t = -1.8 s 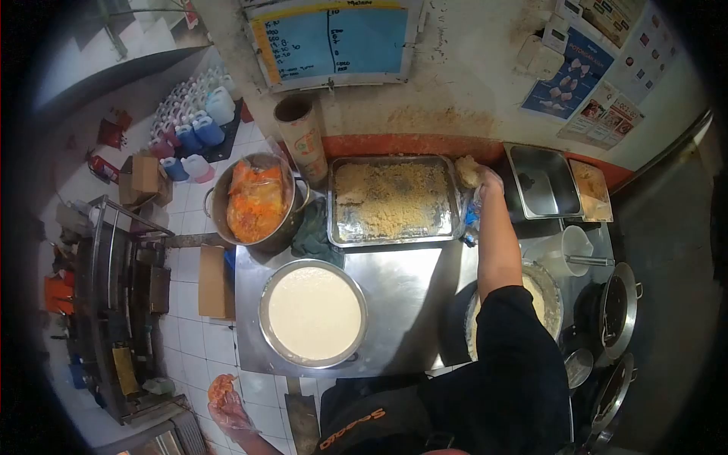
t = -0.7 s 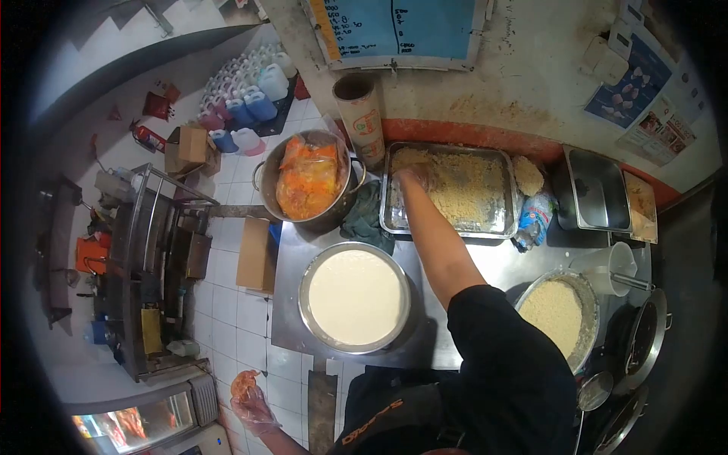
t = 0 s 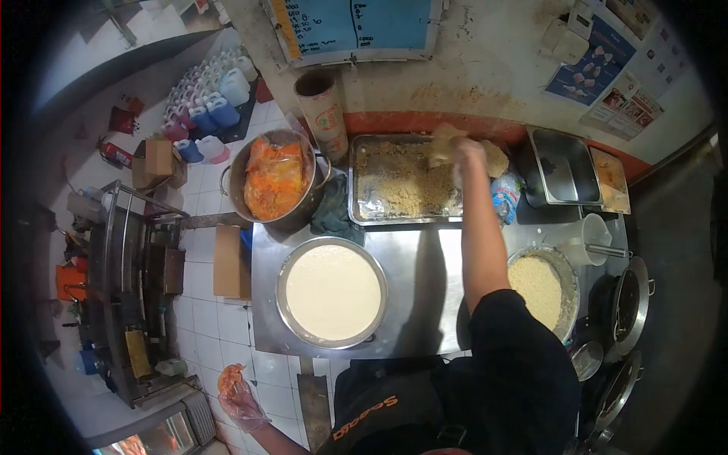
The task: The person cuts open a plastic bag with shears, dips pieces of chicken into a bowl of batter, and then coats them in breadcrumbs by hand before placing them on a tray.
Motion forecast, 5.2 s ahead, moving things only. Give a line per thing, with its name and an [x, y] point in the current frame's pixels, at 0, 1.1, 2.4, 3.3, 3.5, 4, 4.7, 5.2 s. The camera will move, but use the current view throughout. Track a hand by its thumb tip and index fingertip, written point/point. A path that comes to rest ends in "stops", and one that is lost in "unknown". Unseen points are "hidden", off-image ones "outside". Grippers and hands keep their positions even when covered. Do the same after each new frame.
large breaded chicken piece: [444, 144] [483, 160] [485, 175] stops
thick chicken piece: [230, 379] [255, 340] [293, 327] [297, 345] [303, 342] [306, 346] [308, 345] [301, 330]
left hand: [223, 393]/[226, 376] [240, 355]/[245, 343] [289, 321]/[289, 308] [295, 347]/[300, 338] [297, 341]/[300, 330] [302, 346]/[300, 331] [309, 349]/[306, 336] [302, 334]/[303, 322]
right hand: [446, 143]/[448, 143] [482, 119]/[482, 128] [303, 341]/[305, 333] [303, 360]/[306, 352] [311, 347]/[309, 342] [313, 350]/[315, 338] [319, 343]/[313, 335] [302, 345]/[310, 324]

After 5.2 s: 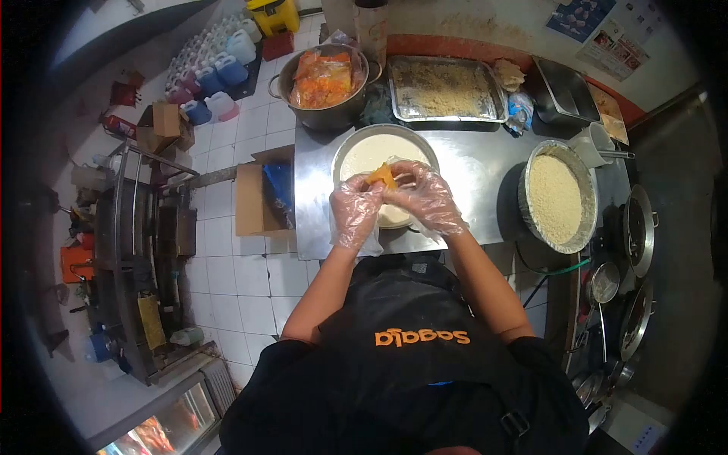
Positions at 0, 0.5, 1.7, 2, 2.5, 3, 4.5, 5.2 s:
thick chicken piece: [382, 179] [391, 191] [387, 190] [387, 185] [391, 184] [318, 194] [427, 190] [391, 161]
metal bowl of breadcrumbs: [559, 197] [559, 197] [559, 197] [559, 197] [559, 197] [557, 197] [489, 161] [489, 161]
left hand: [382, 184]/[380, 176] [373, 186]/[380, 176] [376, 187]/[378, 174] [388, 183]/[385, 174] [389, 184]/[388, 179] [308, 188]/[310, 184] [421, 191]/[413, 182] [324, 170]/[333, 166]
right hand: [387, 187]/[392, 169] [402, 181]/[399, 170] [398, 188]/[403, 179] [396, 182]/[405, 173] [407, 183]/[404, 170] [574, 245]/[573, 246] [447, 189]/[439, 168] [398, 162]/[399, 152]

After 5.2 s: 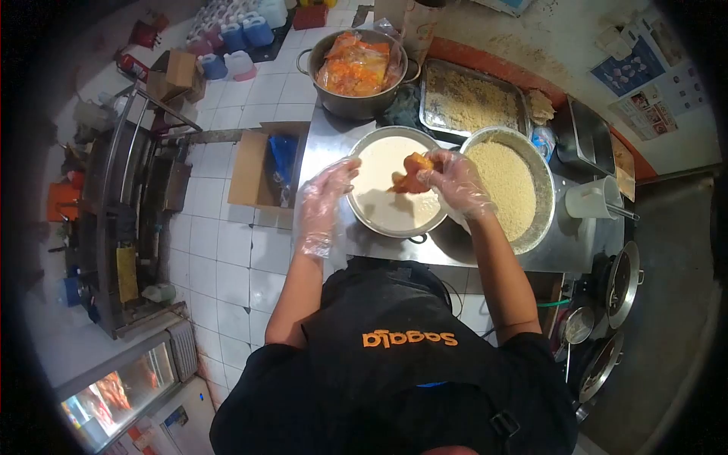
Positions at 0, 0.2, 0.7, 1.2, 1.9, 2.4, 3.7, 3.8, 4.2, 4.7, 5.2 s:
thick chicken piece: [414, 173] [410, 164] [397, 184] [399, 179] [412, 177] [413, 175] [403, 172] [403, 169] [411, 162] [414, 158] [530, 159]
left hand: [346, 169]/[355, 165] [301, 176]/[312, 169] [275, 196]/[283, 187] [272, 191]/[280, 183] [269, 193]/[278, 185] [267, 196]/[276, 188] [271, 200]/[277, 192] [274, 200]/[280, 192] [283, 197]/[289, 189] [288, 203]/[291, 194] [350, 194]/[350, 184]
right hand: [421, 176]/[423, 164] [407, 164]/[414, 159] [399, 184]/[408, 182] [404, 179]/[407, 171] [409, 175]/[423, 173] [408, 174]/[420, 172] [406, 171]/[412, 162] [410, 169]/[415, 159] [417, 165]/[422, 155] [429, 160]/[433, 150] [547, 158]/[548, 152]

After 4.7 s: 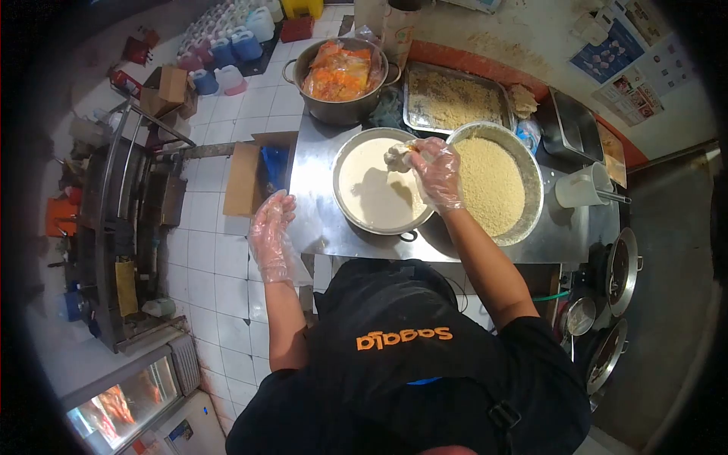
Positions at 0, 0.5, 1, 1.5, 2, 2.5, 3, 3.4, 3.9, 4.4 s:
thick chicken piece: [398, 157] [512, 150] [483, 170] [483, 170] [484, 172] [484, 175] [473, 178] [472, 179] [478, 176] [468, 183]
left hand: [277, 203]/[280, 196] [335, 191]/[335, 183] [484, 203]/[476, 190] [499, 195]/[495, 193] [491, 190]/[483, 186] [488, 192]/[485, 169] [469, 199]/[465, 179] [471, 192]/[468, 178] [470, 193]/[472, 175] [458, 192]/[458, 179]
right hand: [410, 156]/[414, 147] [528, 145]/[528, 139] [516, 183]/[514, 179] [509, 185]/[503, 191] [505, 187]/[497, 183] [486, 196]/[485, 170] [478, 205]/[473, 187] [481, 192]/[477, 177] [484, 184]/[479, 166] [480, 193]/[478, 185]

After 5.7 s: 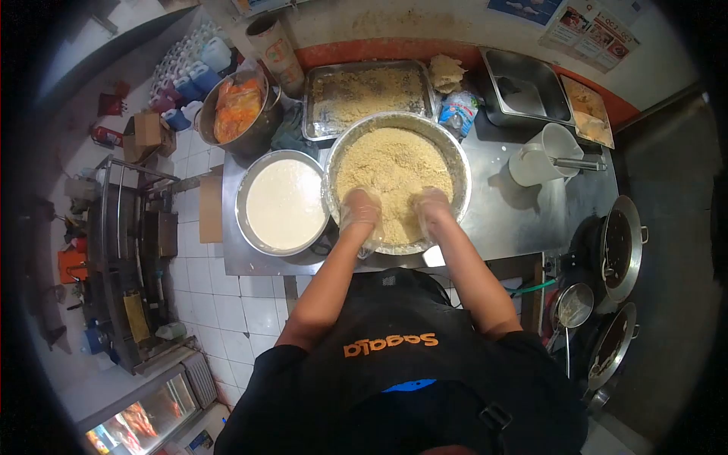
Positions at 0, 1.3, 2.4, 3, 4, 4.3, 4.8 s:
thick chicken piece: [396, 185] [402, 176] [411, 160] [394, 148] [325, 109] [334, 121] [308, 116]
left hand: [370, 201]/[373, 200] [395, 193]/[398, 170] [359, 216]/[357, 181] [353, 214]/[353, 182] [248, 299]/[229, 272] [239, 299]/[222, 273] [212, 199]/[211, 183]
right hand: [413, 198]/[414, 193] [407, 194]/[403, 171] [405, 170]/[412, 163] [404, 142]/[408, 127] [322, 92]/[325, 85] [331, 102]/[334, 99] [339, 142]/[342, 130]

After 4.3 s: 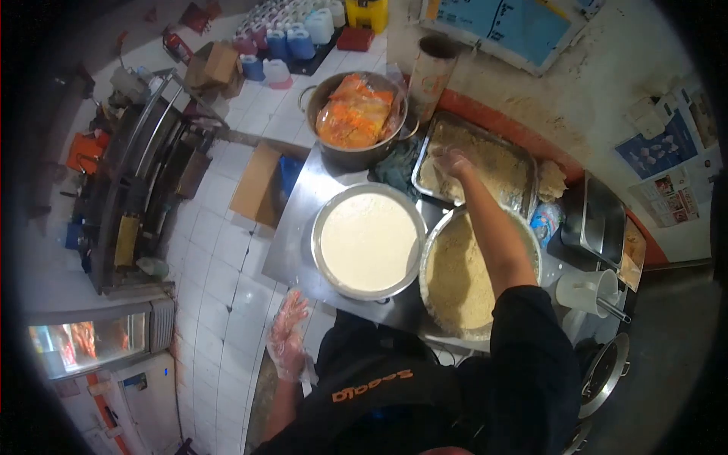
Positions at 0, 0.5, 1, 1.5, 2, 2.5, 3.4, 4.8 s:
long marinated chicken piece: hidden hidden hidden hidden [357, 92] [351, 70] [385, 162] [364, 239]
left hand: [297, 329]/[295, 302] [312, 213]/[317, 194] [359, 98]/[365, 89] [353, 106]/[362, 100] [361, 100]/[363, 95] [349, 74]/[354, 69] [359, 139]/[380, 132] [346, 221]/[351, 209]
right hand: [441, 153]/[443, 150] [465, 222]/[466, 207] [483, 342]/[490, 329] [474, 353]/[482, 343] [470, 350]/[477, 339] [466, 347]/[474, 332] [410, 247]/[418, 226] [371, 263]/[377, 244]

